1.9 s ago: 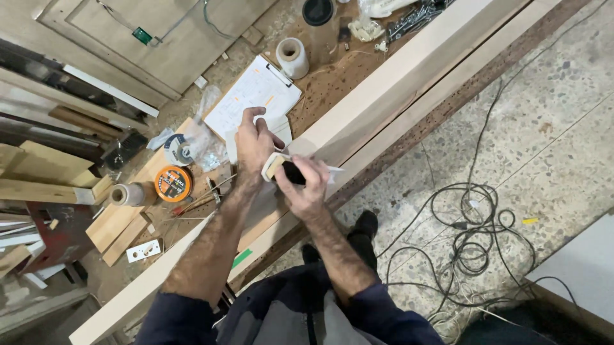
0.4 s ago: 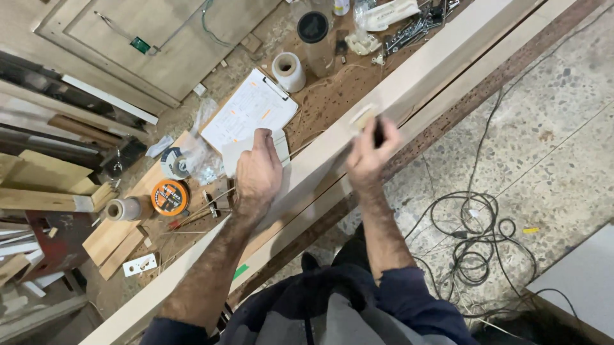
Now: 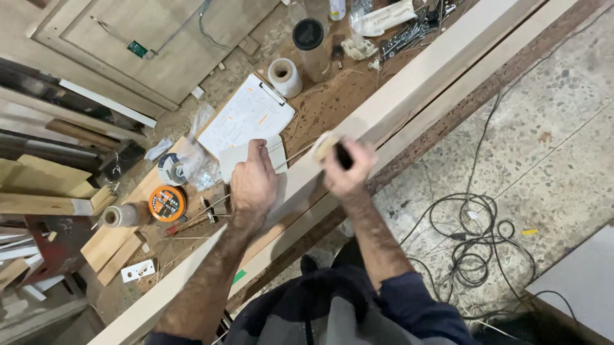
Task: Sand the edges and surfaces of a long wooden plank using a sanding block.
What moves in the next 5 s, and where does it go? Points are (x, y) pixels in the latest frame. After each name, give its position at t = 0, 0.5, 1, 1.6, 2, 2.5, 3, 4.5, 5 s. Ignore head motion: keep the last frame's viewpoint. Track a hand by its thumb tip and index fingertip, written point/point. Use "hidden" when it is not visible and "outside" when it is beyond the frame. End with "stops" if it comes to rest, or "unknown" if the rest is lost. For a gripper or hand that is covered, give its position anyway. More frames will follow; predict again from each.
sanding block wrapped in white sandpaper: (334, 151) (354, 140) (394, 113) (436, 87) (418, 88) (467, 64) (438, 73) (456, 67) (477, 46)
left hand: (264, 147)/(263, 143) (264, 148)/(262, 143) (265, 149)/(263, 146) (264, 148)/(261, 147) (313, 114)/(310, 114) (311, 114)/(307, 115) (312, 117)/(307, 116) (313, 115)/(310, 119) (364, 69)/(355, 82)
right hand: (327, 159)/(327, 148) (344, 144)/(346, 135) (382, 121)/(390, 106) (424, 97)/(438, 78) (406, 99)/(414, 84) (449, 70)/(466, 54) (424, 78)/(434, 62) (438, 77)/(450, 59) (463, 53)/(479, 35)

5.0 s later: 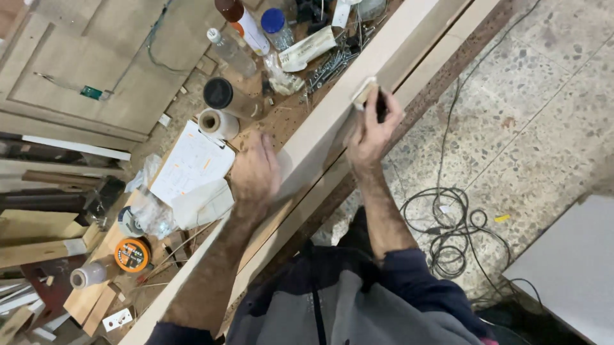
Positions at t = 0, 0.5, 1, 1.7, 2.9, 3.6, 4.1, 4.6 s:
sanding block wrapped in white sandpaper: (371, 99) (389, 80) (387, 85) (312, 148) (429, 40) (426, 32) (444, 4) (435, 22)
left hand: (267, 135)/(266, 142) (268, 139)/(264, 141) (265, 136)/(263, 141) (262, 139)/(265, 146) (260, 145)/(262, 152) (303, 88)/(299, 93) (302, 89)/(297, 98) (303, 89)/(296, 93)
right hand: (360, 106)/(371, 89) (368, 93)/(379, 74) (368, 98)/(377, 83) (315, 148)/(312, 135) (415, 49)/(430, 30) (414, 44)/(423, 24) (428, 18)/outside (423, 38)/(430, 18)

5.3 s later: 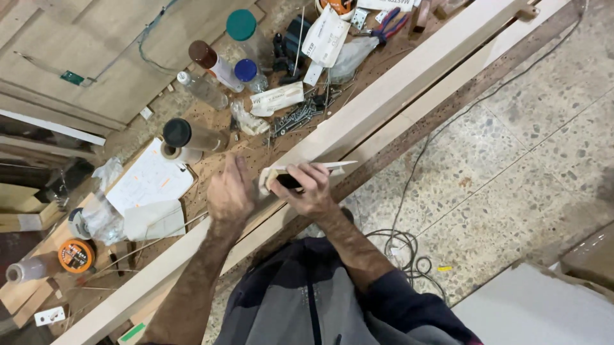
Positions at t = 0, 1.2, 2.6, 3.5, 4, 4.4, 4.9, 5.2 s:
sanding block wrapped in white sandpaper: (286, 180) (336, 133) (355, 117) (357, 120) (364, 114) (392, 109) (409, 105) (444, 69)
left hand: (241, 159)/(239, 159) (244, 160)/(243, 161) (323, 105)/(314, 112) (320, 100)/(315, 114) (318, 100)/(313, 113) (316, 103)/(310, 116) (319, 101)/(311, 106) (317, 104)/(307, 98)
right hand: (280, 179)/(276, 177) (329, 130)/(330, 123) (352, 120)/(354, 111) (349, 123)/(349, 115) (357, 116)/(359, 108) (380, 112)/(382, 100) (402, 110)/(407, 97) (430, 73)/(440, 59)

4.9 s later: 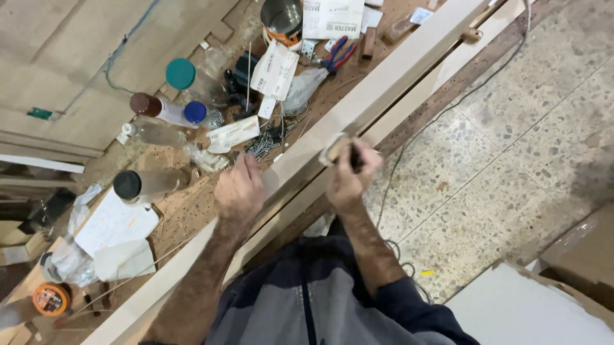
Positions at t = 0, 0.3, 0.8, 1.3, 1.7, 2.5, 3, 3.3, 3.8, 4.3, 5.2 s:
sanding block wrapped in white sandpaper: (343, 152) (375, 114) (388, 106) (395, 100) (421, 88) (362, 135) (339, 156) (393, 85) (441, 203) (465, 276) (429, 241)
left hand: (253, 155)/(250, 157) (251, 158)/(240, 154) (253, 160)/(244, 158) (251, 160)/(250, 164) (250, 166)/(244, 166) (294, 140)/(290, 146) (294, 126)/(293, 139) (295, 125)/(294, 142) (294, 167)/(275, 139) (320, 154)/(313, 96) (441, 39)/outside
right hand: (338, 156)/(339, 146) (363, 117)/(370, 106) (370, 112)/(377, 101) (376, 109)/(381, 97) (409, 92)/(422, 75) (350, 145)/(364, 125) (327, 169)/(335, 149) (378, 97)/(397, 76) (430, 211)/(443, 195) (449, 281)/(481, 274) (449, 235)/(451, 212)

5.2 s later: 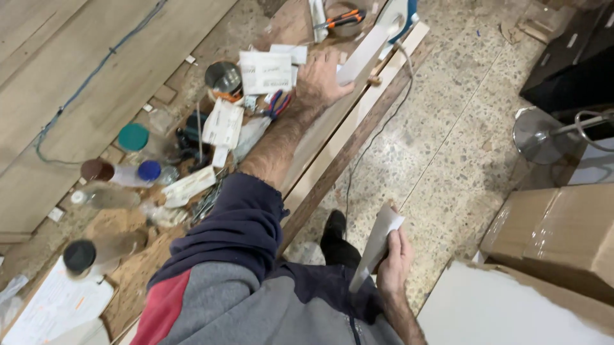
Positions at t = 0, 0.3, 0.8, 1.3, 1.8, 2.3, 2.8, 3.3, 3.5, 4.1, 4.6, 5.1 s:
sanding block wrapped in white sandpaper: (380, 241) (430, 215) (428, 127) (372, 185) (325, 209) (299, 163) (322, 142) (336, 122) (272, 177) (299, 154) (324, 128) (336, 105)
left hand: (352, 85)/(335, 56) (393, 9)/outside (428, 139)/(424, 113) (376, 197)/(365, 163) (295, 230)/(291, 204) (229, 175)/(229, 191) (225, 176)/(227, 189) (226, 179)/(219, 187) (225, 182)/(223, 199) (227, 180)/(221, 191) (228, 187)/(221, 192) (262, 145)/(255, 149)
right hand: (393, 232)/(391, 214) (448, 202)/(439, 194) (439, 132)/(437, 121) (387, 193)/(381, 169) (323, 222)/(330, 201) (297, 176)/(297, 165) (319, 150)/(321, 137) (323, 136)/(327, 125) (283, 173)/(290, 162) (304, 152)/(304, 154) (311, 134)/(313, 127) (330, 113)/(337, 103)

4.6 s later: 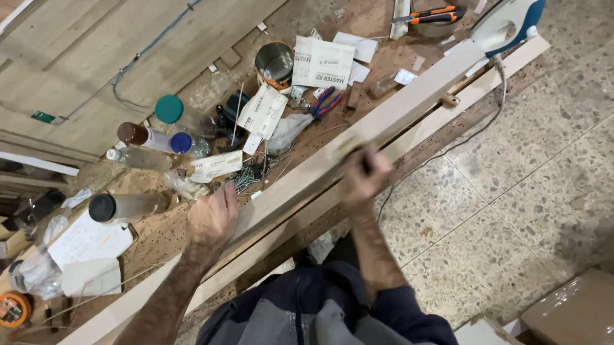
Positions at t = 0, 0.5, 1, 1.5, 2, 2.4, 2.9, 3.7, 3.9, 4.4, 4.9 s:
sanding block wrapped in white sandpaper: (355, 153) (375, 131) (403, 110) (452, 90) (492, 59) (424, 95) (525, 36) (391, 121) (380, 128) (367, 202) (510, 210)
left hand: (234, 189)/(228, 191) (279, 155)/(272, 156) (280, 153)/(272, 156) (278, 158)/(274, 168) (277, 158)/(268, 158) (275, 162)/(268, 173) (260, 170)/(260, 186) (275, 161)/(272, 175) (272, 166)/(265, 172) (273, 151)/(269, 164) (405, 149)/(383, 108)
right hand: (338, 155)/(342, 149) (366, 138)/(377, 129) (394, 113)/(395, 105) (448, 91)/(440, 89) (477, 78)/(489, 66) (420, 95)/(417, 91) (514, 51)/(543, 29) (392, 133)/(393, 118) (372, 139)/(394, 125) (369, 222)/(371, 206) (502, 217)/(523, 199)

